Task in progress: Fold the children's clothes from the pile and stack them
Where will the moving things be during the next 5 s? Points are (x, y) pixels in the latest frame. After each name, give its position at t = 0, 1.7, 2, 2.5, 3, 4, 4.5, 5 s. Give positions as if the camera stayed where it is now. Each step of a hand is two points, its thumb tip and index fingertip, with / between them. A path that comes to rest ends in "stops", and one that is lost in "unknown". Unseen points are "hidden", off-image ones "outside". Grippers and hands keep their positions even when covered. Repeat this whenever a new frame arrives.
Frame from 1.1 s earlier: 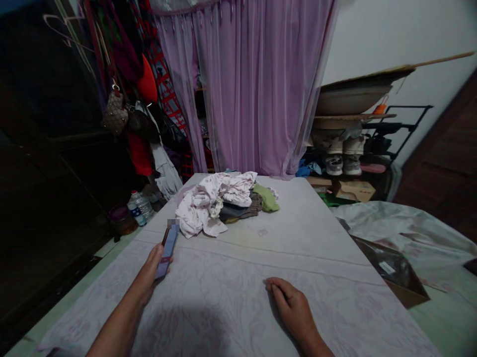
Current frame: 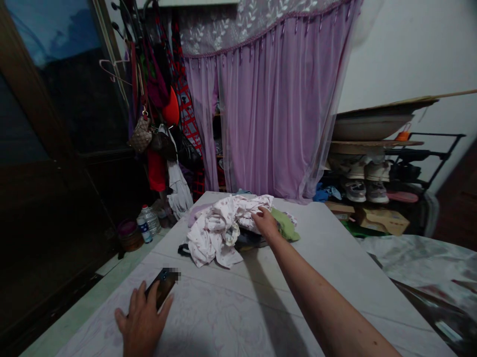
smartphone: (159, 290) (144, 295) stops
white printed child's shirt with pink collar: (220, 224) (288, 286) (277, 285) (271, 276) (274, 272) (277, 270) (283, 276) (296, 260)
pile of mixed children's clothes: (242, 224) (242, 224) (239, 222) (236, 213) (233, 209) stops
left hand: (166, 294)/(158, 281) (253, 247)/(254, 247) (245, 248)/(239, 228) (234, 227)/(233, 212) (230, 217)/(230, 206) (261, 226)/(266, 220) (255, 279)/(253, 269) (227, 224)/(229, 222)
right hand: (251, 214)/(254, 208) (354, 236)/(346, 234) (330, 252)/(333, 250) (317, 262)/(317, 255) (316, 261)/(316, 258) (317, 261)/(315, 260) (340, 262)/(336, 261) (390, 247)/(385, 242)

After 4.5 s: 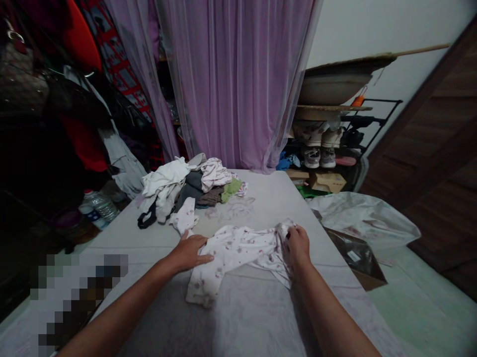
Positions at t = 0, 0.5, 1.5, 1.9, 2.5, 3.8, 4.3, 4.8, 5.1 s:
white printed child's shirt with pink collar: (238, 250) (246, 236) (239, 239) (253, 238) (247, 229) (246, 217) (262, 224) (242, 266) (239, 267)
left hand: (212, 257)/(212, 246) (171, 209)/(176, 206) (195, 232)/(201, 229) (240, 243)/(239, 256) (203, 213)/(208, 206) (197, 179)/(199, 169) unknown
right hand: (290, 227)/(288, 226) (331, 211)/(329, 207) (296, 246)/(291, 240) (238, 269)/(234, 248) (261, 222)/(261, 212) (319, 163)/(319, 169) (352, 123)/(350, 134) (266, 199)/(264, 195) (270, 230)/(264, 229)

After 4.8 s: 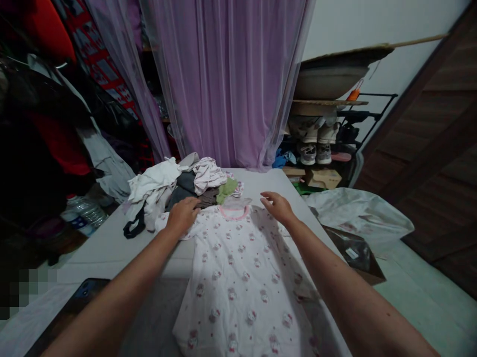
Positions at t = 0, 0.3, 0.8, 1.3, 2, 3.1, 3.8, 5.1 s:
left hand: (198, 211)/(201, 207) (199, 253)/(204, 249) (192, 296)/(196, 280) (185, 312)/(185, 285) (215, 270)/(216, 254) (228, 261)/(225, 243) (226, 241)/(219, 227) (223, 223)/(217, 211)
right hand: (263, 201)/(260, 197) (268, 234)/(262, 232) (286, 284)/(279, 269) (294, 312)/(295, 285) (301, 256)/(304, 245) (303, 227)/(298, 219) (272, 215)/(273, 215) (241, 226)/(246, 214)

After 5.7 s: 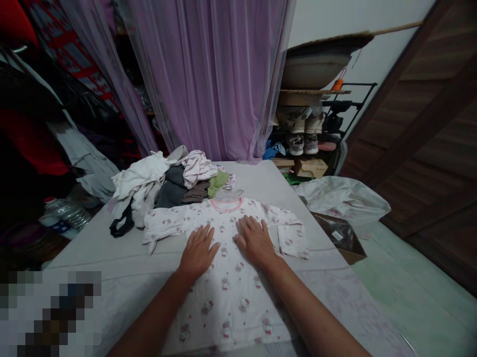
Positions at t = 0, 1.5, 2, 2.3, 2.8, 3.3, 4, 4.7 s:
left hand: (214, 241)/(212, 228) (217, 270)/(214, 249) (212, 283)/(211, 261) (212, 287)/(211, 263) (215, 275)/(208, 256) (215, 265)/(207, 245) (211, 257)/(202, 240) (224, 262)/(220, 245)
right hand: (237, 235)/(238, 220) (276, 261)/(277, 250) (280, 269)/(281, 256) (285, 273)/(286, 260) (265, 271)/(263, 252) (257, 268)/(263, 248) (276, 245)/(273, 234) (306, 224)/(303, 226)

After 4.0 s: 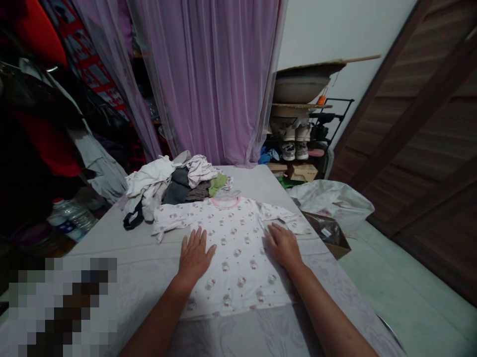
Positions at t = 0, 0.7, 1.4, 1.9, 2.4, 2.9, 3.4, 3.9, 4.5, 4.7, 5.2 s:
white printed child's shirt with pink collar: (235, 254) (234, 253) (234, 254) (227, 259) (214, 256) (215, 258) (215, 259) (216, 254) (218, 249) (217, 253) (216, 259)
left hand: (213, 246)/(205, 232) (225, 250)/(221, 236) (232, 233)/(231, 231) (211, 207)/(210, 201) (186, 214)/(188, 210) (215, 229)/(218, 224) (215, 219)/(214, 220) (219, 205)/(217, 202) (228, 201)/(226, 199) (231, 208)/(232, 204) (221, 240)/(230, 234)
right hand: (269, 235)/(267, 226) (294, 217)/(293, 219) (263, 247)/(264, 237) (265, 257)/(265, 253) (232, 266)/(232, 259) (239, 245)/(238, 246) (236, 247)/(236, 250) (235, 247)/(234, 249) (234, 250)/(234, 253) (234, 249)/(233, 252) (235, 247)/(233, 249)

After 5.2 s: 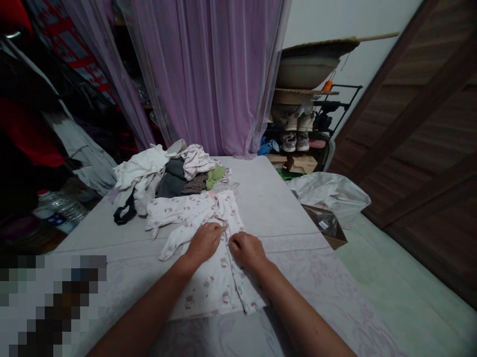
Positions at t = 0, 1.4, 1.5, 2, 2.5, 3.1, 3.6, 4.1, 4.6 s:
white printed child's shirt with pink collar: (215, 256) (217, 249) (218, 249) (220, 255) (215, 253) (213, 248) (210, 247) (225, 189) (233, 188)
left hand: (219, 235)/(228, 229) (222, 238)/(229, 230) (222, 237)/(229, 229) (220, 237)/(223, 228) (197, 220)/(201, 217) (184, 203)/(175, 202) (191, 200)/(187, 196) (185, 137)/(184, 142) (185, 194)/(187, 196)
right hand: (234, 242)/(231, 245) (222, 193)/(223, 189) (224, 195)/(223, 188) (239, 219)/(238, 210) (242, 215)/(240, 208) (228, 196)/(229, 201) (214, 195)/(219, 201) (276, 150)/(279, 148) (292, 191)/(290, 192)

